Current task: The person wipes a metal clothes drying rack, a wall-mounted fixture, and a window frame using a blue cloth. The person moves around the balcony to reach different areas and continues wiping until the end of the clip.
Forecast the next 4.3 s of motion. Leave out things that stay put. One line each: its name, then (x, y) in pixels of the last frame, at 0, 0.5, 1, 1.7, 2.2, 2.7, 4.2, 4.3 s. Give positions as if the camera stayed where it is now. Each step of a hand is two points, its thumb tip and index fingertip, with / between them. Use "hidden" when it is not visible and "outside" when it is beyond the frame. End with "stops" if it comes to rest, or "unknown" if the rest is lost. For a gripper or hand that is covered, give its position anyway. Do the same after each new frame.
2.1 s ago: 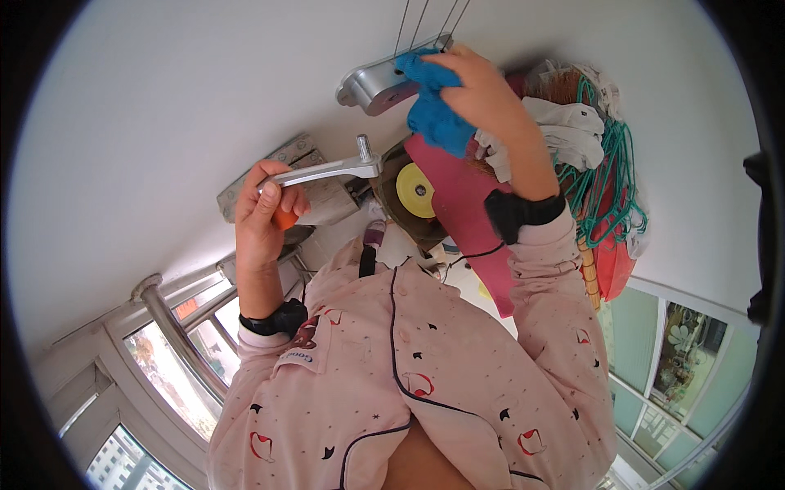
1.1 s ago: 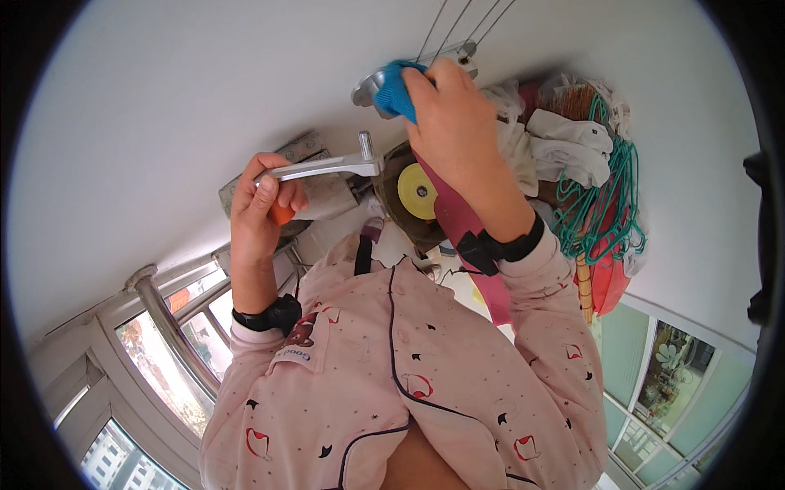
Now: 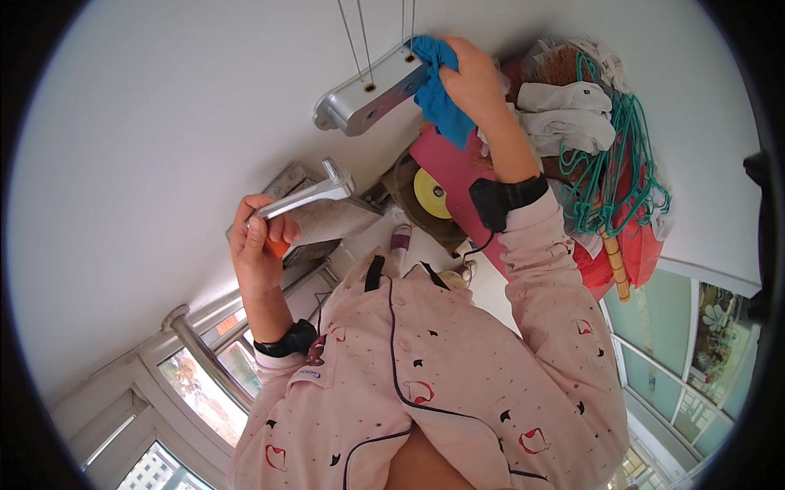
blue cloth: (438, 96) (432, 95) (440, 91) (366, 153) (337, 181) (371, 122) (405, 104) (406, 100)
metal crank handle with orange knob: (298, 200) (280, 197) (284, 196) (257, 203) (236, 219) (238, 216) (302, 229) (302, 229)
left hand: (251, 220)/(274, 205) (238, 222)/(258, 207) (237, 220)/(258, 204) (215, 226)/(241, 205) (198, 247)/(221, 216) (194, 250)/(220, 219) (255, 232)/(282, 217) (258, 231)/(284, 216)
right hand: (446, 68)/(431, 39) (437, 70)/(424, 44) (439, 66)/(439, 44) (379, 132)/(363, 126) (360, 149)/(340, 150) (358, 162)/(359, 130) (431, 109)/(445, 79) (425, 111)/(438, 81)

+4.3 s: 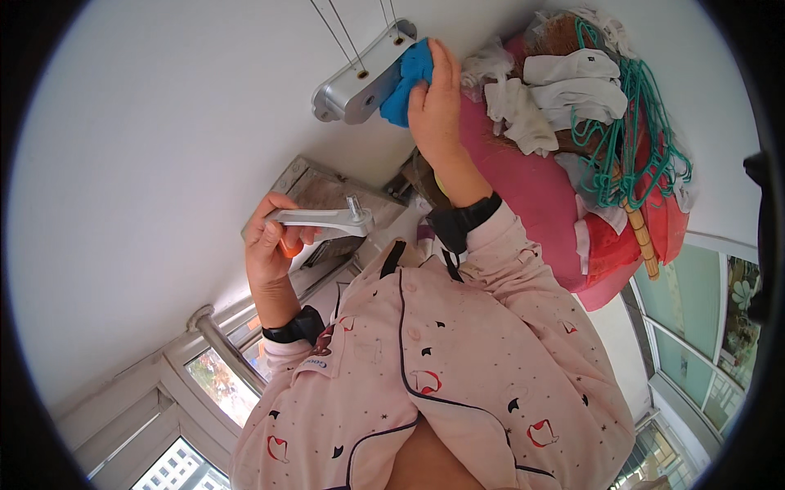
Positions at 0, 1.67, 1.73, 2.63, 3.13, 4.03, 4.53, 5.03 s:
blue cloth: (406, 83) (536, 210) (535, 209) (424, 121) (488, 164) (567, 244) (576, 260) (573, 266)
metal crank handle with orange knob: (313, 218) (401, 106) (401, 106) (389, 104) (382, 103) (406, 59) (376, 74) (400, 77)
left hand: (268, 223)/(295, 208) (377, 134)/(395, 132) (379, 131)/(396, 130) (387, 120)/(407, 108) (356, 138)/(374, 134) (442, 46)/(448, 59) (316, 88)/(320, 94) (434, 98)/(432, 85)
right hand: (428, 92)/(436, 61) (552, 198)/(539, 174) (551, 200)/(539, 175) (408, 80)/(424, 88) (469, 132)/(472, 125) (583, 214)/(572, 200) (596, 231)/(587, 219) (597, 242)/(587, 230)

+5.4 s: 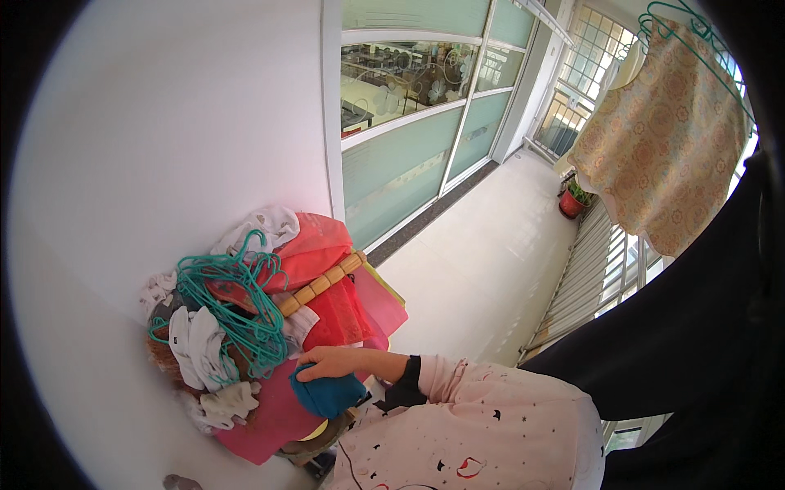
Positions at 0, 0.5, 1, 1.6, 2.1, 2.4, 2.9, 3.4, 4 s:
blue cloth: (326, 392) (330, 394) (317, 395) (321, 393) (316, 394) (322, 401) (331, 391) (318, 401) (318, 410)
metal crank handle with orange knob: (207, 477) (208, 479) (214, 487) outside (154, 482) (196, 470) hidden hidden hidden
left hand: outside (223, 460)/(215, 459) outside outside (162, 483)/(159, 477) (194, 450)/(195, 448) outside (156, 470)/(159, 468) outside
right hand: (300, 378)/(299, 376) (304, 380)/(303, 376) (292, 382)/(291, 378) (302, 380)/(301, 376) (297, 379)/(296, 379) (302, 386)/(296, 381) (304, 376)/(308, 374) (290, 391)/(291, 384) (290, 400)/(291, 395)

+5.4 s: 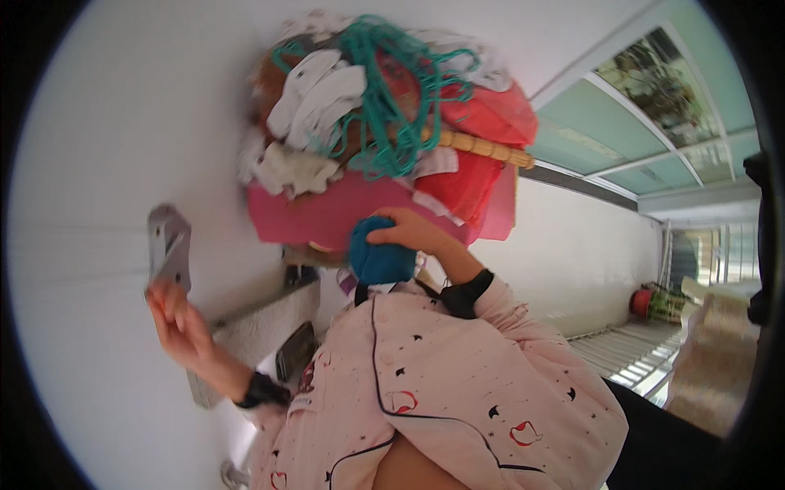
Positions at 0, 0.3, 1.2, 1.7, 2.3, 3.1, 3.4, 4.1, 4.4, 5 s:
blue cloth: (380, 255) (384, 254) (345, 254) (369, 246) (376, 233) (366, 226) (360, 222) (324, 294) (332, 294) hidden
metal crank handle with orange knob: (164, 269) (150, 204) (158, 228) stops
left hand: (149, 305)/(151, 296) (141, 192)/(149, 177) outside/(175, 481) (388, 469)/(376, 440) (461, 342)/(467, 261) unknown
right hand: (371, 236)/(368, 223) (378, 235)/(371, 224) (359, 239)/(339, 225) (389, 242)/(370, 221) (388, 219)/(374, 207) (388, 206)/(374, 181) (366, 223)/(349, 198) (337, 280)/(320, 269) (331, 246)/(299, 257) unknown

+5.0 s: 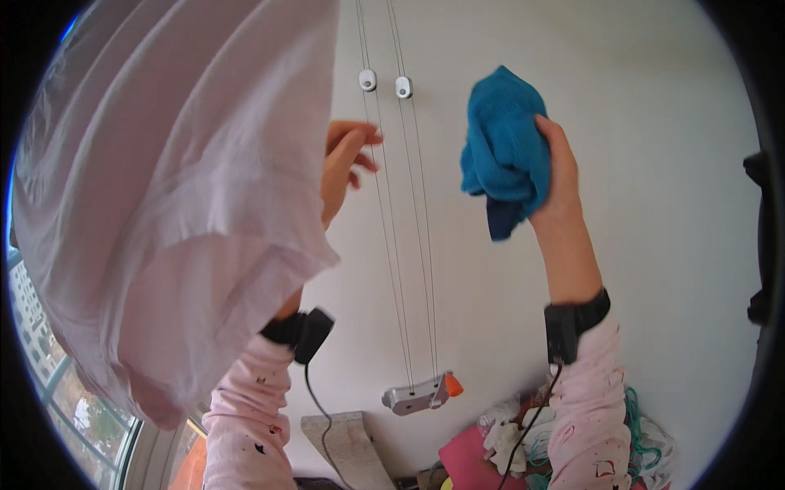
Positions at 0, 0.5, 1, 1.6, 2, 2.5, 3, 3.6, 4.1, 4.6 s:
blue cloth: (505, 147) (414, 95) (419, 102) (460, 111) (443, 110) (424, 109) (409, 110) (421, 112) (435, 113) (428, 113)
left hand: (360, 132)/(372, 130) (398, 119)/(410, 114) (408, 115)/(415, 116) (406, 98)/(413, 102) (419, 103)/(415, 99) (415, 104)/(414, 102) (394, 103)/(409, 101) (416, 105)/(417, 107) stops
right hand: (543, 115)/(513, 117) (397, 69)/(424, 58) (400, 69)/(418, 76) (469, 66)/(451, 77) (436, 65)/(429, 78) (413, 77)/(424, 79) (401, 64)/(423, 78) (401, 67)/(420, 78) (433, 65)/(423, 88) (422, 69)/(416, 82)

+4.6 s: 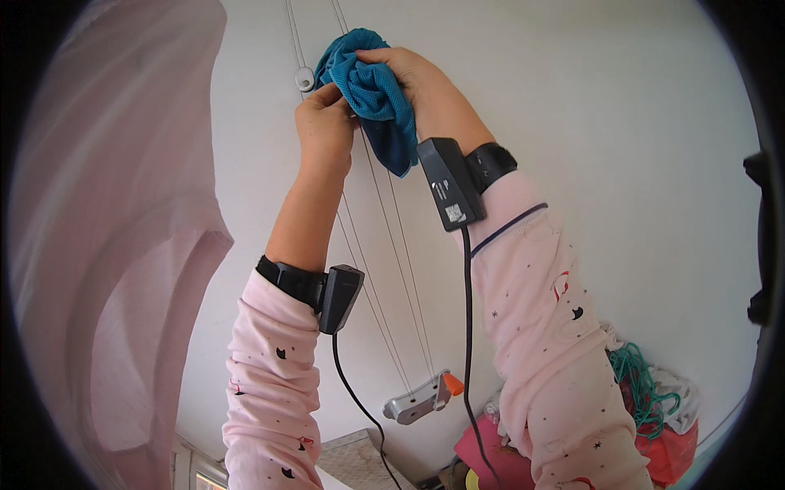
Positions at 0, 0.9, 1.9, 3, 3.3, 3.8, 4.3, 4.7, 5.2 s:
blue cloth: (368, 96) (372, 113) (451, 154) (367, 107) (380, 91) (384, 132) (363, 103) (324, 79) (323, 78)
left hand: (356, 89)/(358, 84) (363, 96)/(350, 86) (356, 119)/(349, 109) (353, 126)/(353, 117) (383, 107)/(383, 100) (329, 101)/(325, 94) (321, 90)/(319, 88) (329, 73)/(325, 66) (327, 66)/(323, 63)
right hand: (354, 50)/(351, 66) (345, 78)/(353, 89) (489, 141)/(459, 138) (345, 57)/(351, 69) (358, 37)/(360, 59) (366, 96)/(386, 100) (382, 42)/(377, 63) (315, 41)/(330, 46) (319, 33)/(327, 42)

